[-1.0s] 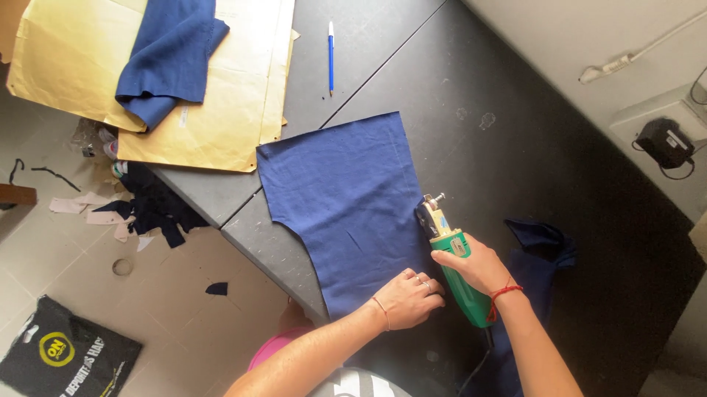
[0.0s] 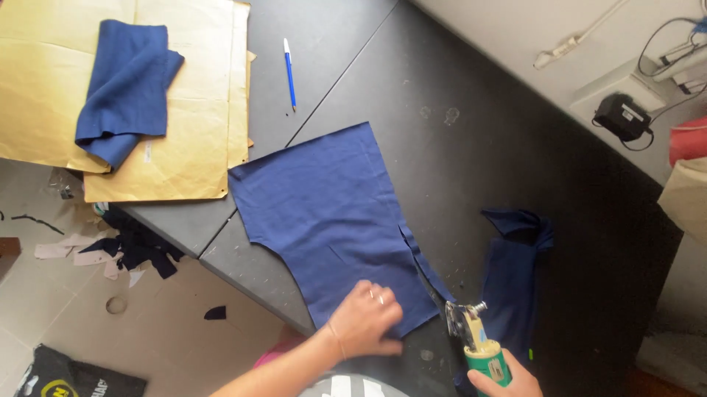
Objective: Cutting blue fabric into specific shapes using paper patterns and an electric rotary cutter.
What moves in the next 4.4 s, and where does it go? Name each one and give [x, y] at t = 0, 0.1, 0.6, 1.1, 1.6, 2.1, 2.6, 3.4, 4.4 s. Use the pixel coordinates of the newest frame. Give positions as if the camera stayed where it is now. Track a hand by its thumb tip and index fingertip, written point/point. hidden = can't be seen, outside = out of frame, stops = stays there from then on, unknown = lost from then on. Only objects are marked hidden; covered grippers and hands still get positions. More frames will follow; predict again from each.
green electric rotary cutter: [483, 353] [481, 365] [431, 361] [401, 335] [396, 319] [394, 300] [393, 279] [392, 264] [391, 249]
flat blue fabric panel: [337, 226] [335, 229] [323, 261] [322, 258] [316, 256] [316, 254] [317, 256] [321, 252] [322, 252]
left hand: [390, 334]/[387, 308] [390, 344]/[389, 320] [356, 352]/[346, 349] [372, 300]/[359, 248] [371, 303]/[354, 245] [372, 303]/[353, 244] [371, 304]/[352, 245] [388, 294]/[384, 293] [395, 294]/[389, 285]
right hand: [467, 371]/[476, 355] [466, 380]/[473, 363] [419, 375]/[430, 368] [385, 338]/[400, 340] [378, 311]/[392, 313] [377, 290]/[391, 291] [375, 267]/[387, 271] [374, 254]/[386, 259] [374, 237]/[383, 244]

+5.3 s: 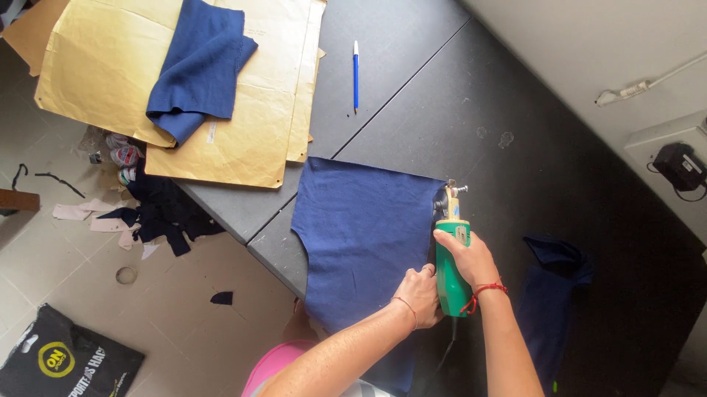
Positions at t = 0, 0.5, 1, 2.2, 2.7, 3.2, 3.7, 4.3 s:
green electric rotary cutter: [452, 245] [453, 229] [453, 225] [461, 253] [462, 291] [459, 239] [469, 280] outside
flat blue fabric panel: [369, 254] [369, 250] [368, 250] [370, 249] [374, 250] [370, 249] [371, 249] [381, 261]
left hand: [447, 308]/[438, 294] [449, 312]/[433, 294] [449, 312]/[433, 294] [426, 210]/[430, 177] [429, 211]/[433, 176] [426, 211]/[431, 179] [427, 211]/[431, 176] [434, 224]/[442, 196]
right hand: [438, 232]/[442, 243] [438, 215]/[445, 229] [438, 211]/[444, 226] [443, 241]/[456, 245] [447, 278]/[456, 281] [439, 223]/[459, 232] [453, 273]/[460, 272] outside

